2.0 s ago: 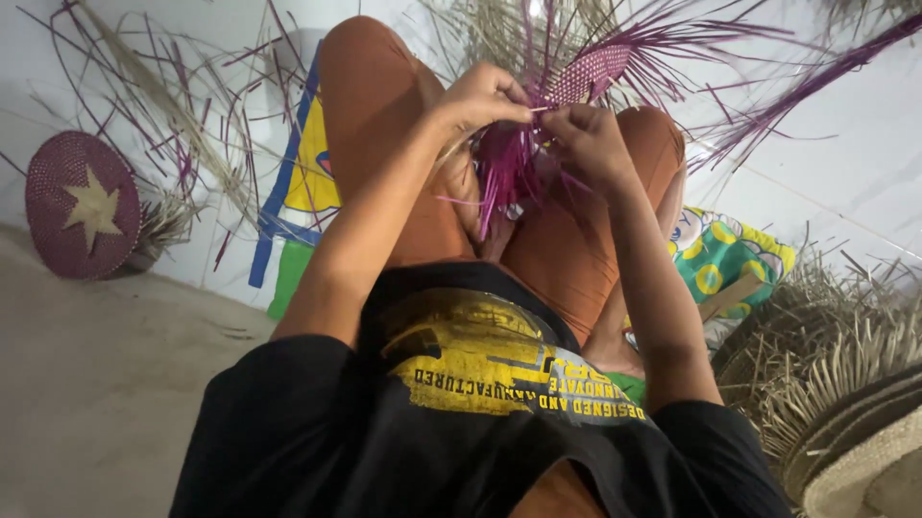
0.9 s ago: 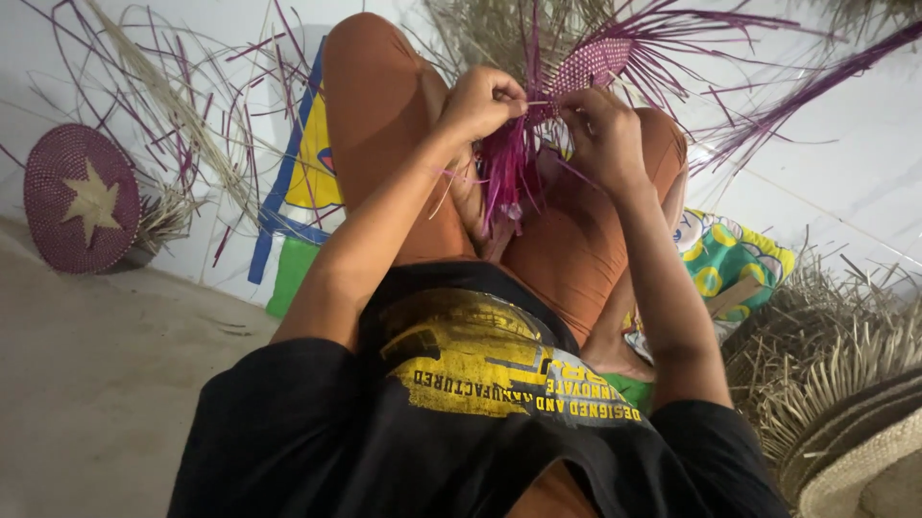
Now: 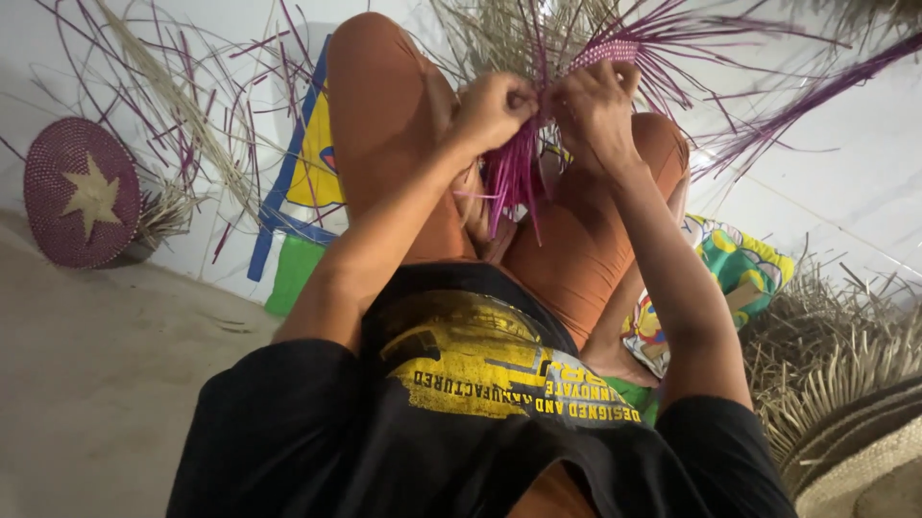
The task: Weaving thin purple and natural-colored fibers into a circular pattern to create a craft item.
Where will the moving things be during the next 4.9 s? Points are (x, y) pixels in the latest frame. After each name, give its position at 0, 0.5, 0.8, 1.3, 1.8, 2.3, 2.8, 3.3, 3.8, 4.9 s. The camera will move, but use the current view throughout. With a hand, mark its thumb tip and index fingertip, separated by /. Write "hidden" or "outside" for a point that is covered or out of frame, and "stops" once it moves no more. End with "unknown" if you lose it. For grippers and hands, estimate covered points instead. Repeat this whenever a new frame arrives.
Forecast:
unfinished purple and natural fiber weaving: (562, 79) (560, 76) (558, 77) (558, 75) (560, 73) (562, 76) (560, 79) (564, 77) (570, 74) (583, 82)
left hand: (531, 110)/(532, 108) (534, 99)/(534, 91) (535, 97)/(538, 91) (529, 105)/(535, 91) (533, 97)/(533, 99) (534, 96)/(532, 86) (539, 101)/(540, 108) (549, 103)/(543, 93) (549, 95)/(547, 91) (560, 85)/(525, 108)
right hand: (555, 97)/(551, 106) (545, 92)/(547, 88) (544, 90)/(561, 77) (545, 93)/(542, 105) (548, 100)/(541, 104) (547, 101)/(550, 103) (563, 88)/(555, 77) (561, 95)/(554, 87) (556, 94)/(562, 88) (565, 131)/(558, 99)

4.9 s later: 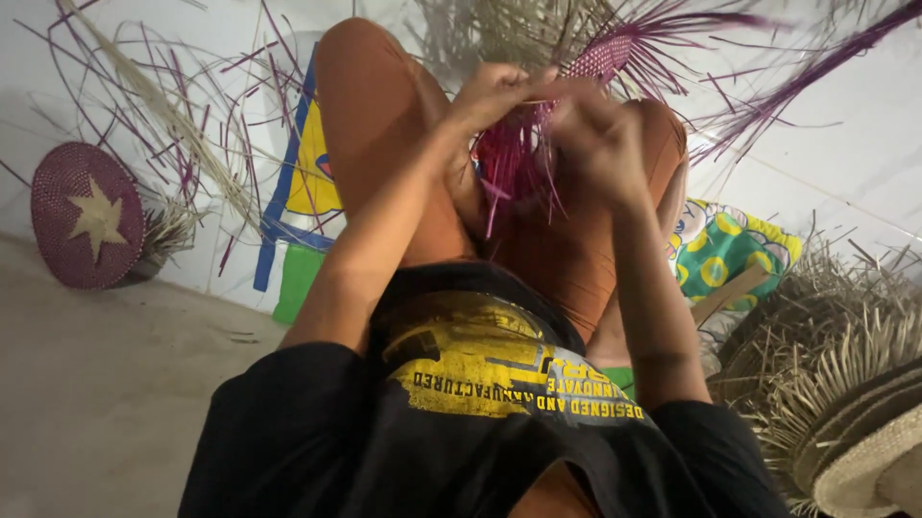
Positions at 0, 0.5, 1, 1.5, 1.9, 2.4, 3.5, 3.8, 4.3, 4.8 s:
left hand: (548, 79)/(515, 104) (525, 98)/(525, 100) (521, 102)/(519, 102) (530, 100)/(520, 99) (535, 101)/(527, 100) (529, 101)/(528, 106) (537, 95)/(530, 100) (528, 78)/(524, 86) (526, 90)/(522, 88) (528, 93)/(520, 94)
right hand: (553, 125)/(544, 94) (548, 119)/(543, 121) (543, 119)/(540, 123) (540, 117)/(537, 123) (539, 119)/(538, 125) (571, 101)/(567, 38) (587, 79)/(590, 5) (555, 95)/(544, 120) (545, 100)/(533, 111) (538, 106)/(531, 120)

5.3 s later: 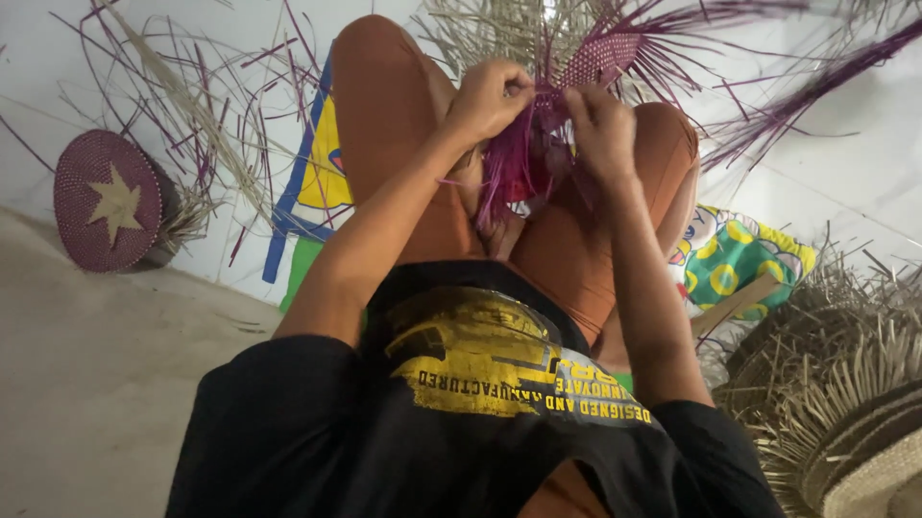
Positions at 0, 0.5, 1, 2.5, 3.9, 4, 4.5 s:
right hand: (566, 98)/(561, 106) (545, 81)/(554, 83) (542, 103)/(536, 99) (541, 105)/(541, 101) (553, 90)/(557, 85) (554, 91)/(556, 86) (546, 106)/(537, 107)

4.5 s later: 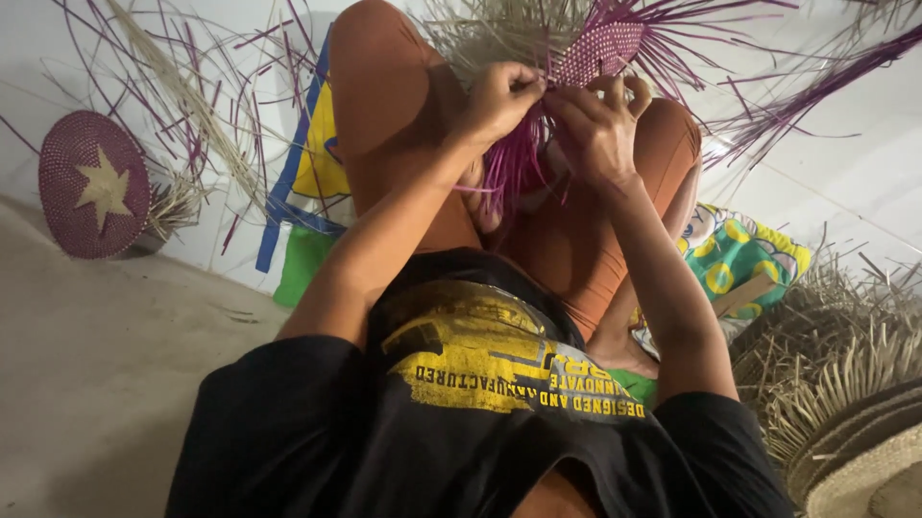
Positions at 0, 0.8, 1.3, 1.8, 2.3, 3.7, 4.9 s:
right hand: (553, 103)/(545, 103) (560, 97)/(551, 101) (565, 76)/(573, 57) (559, 73)/(565, 73) (562, 81)/(561, 78) (552, 96)/(554, 93) (560, 124)/(546, 114)

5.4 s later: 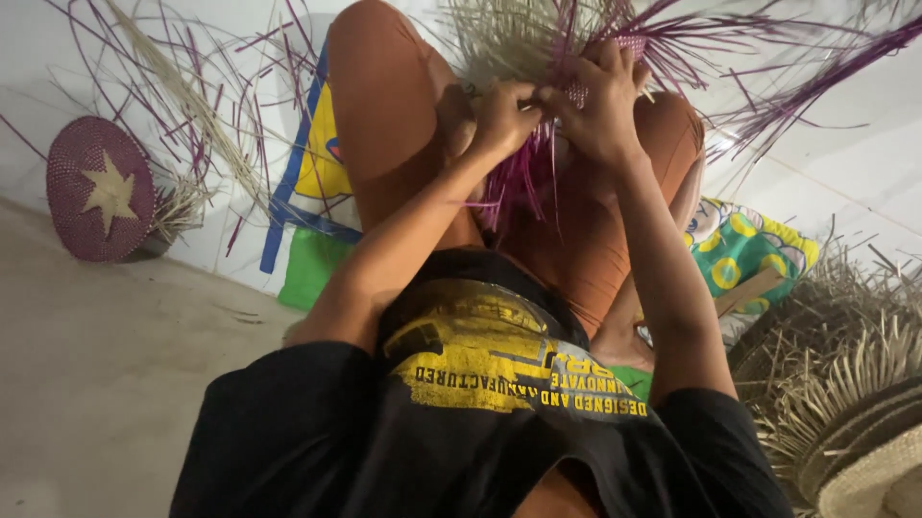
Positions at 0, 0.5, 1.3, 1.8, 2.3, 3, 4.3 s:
unfinished purple and natural fiber weaving: (571, 81) (568, 79) (586, 66) (583, 78) (578, 65) (585, 70) (572, 61)
left hand: (546, 106)/(546, 97) (557, 102)/(554, 90) (548, 100)/(549, 86) (470, 103)/(495, 85) (550, 87)/(552, 90) (556, 75)/(539, 73) (529, 84)/(528, 81)
right hand: (546, 89)/(561, 70) (572, 65)/(569, 60) (499, 125)/(491, 117) (482, 117)/(477, 111) (566, 93)/(570, 81) (556, 104)/(544, 113) (569, 95)/(558, 78)

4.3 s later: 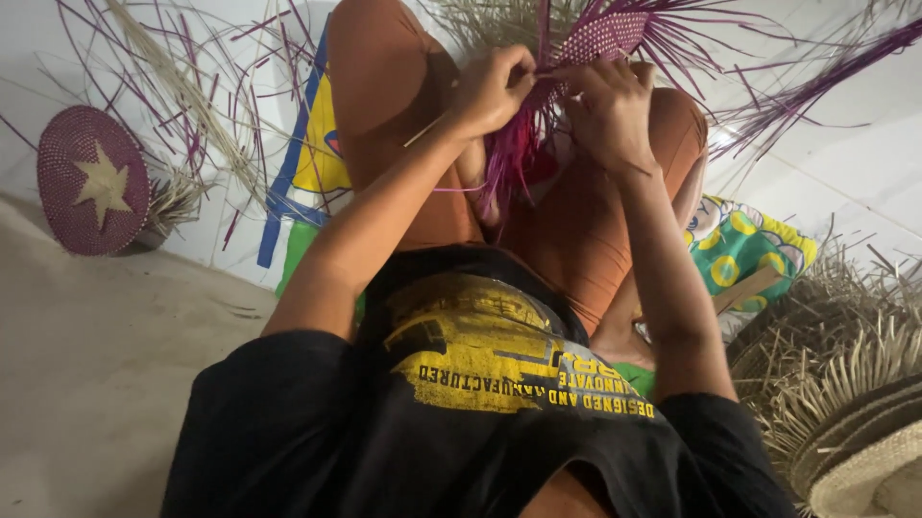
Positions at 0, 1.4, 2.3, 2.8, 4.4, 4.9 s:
unfinished purple and natural fiber weaving: (573, 58) (565, 53) (570, 53) (565, 55) (599, 83) (609, 70)
left hand: (529, 80)/(528, 78) (541, 78)/(544, 68) (545, 76)/(544, 73) (547, 79)/(538, 83) (503, 80)/(511, 74) (543, 85)/(529, 71)
right hand: (570, 93)/(559, 75) (555, 70)/(561, 66) (560, 85)/(550, 88) (565, 58)/(564, 49) (498, 91)/(489, 65) (560, 89)/(559, 42)

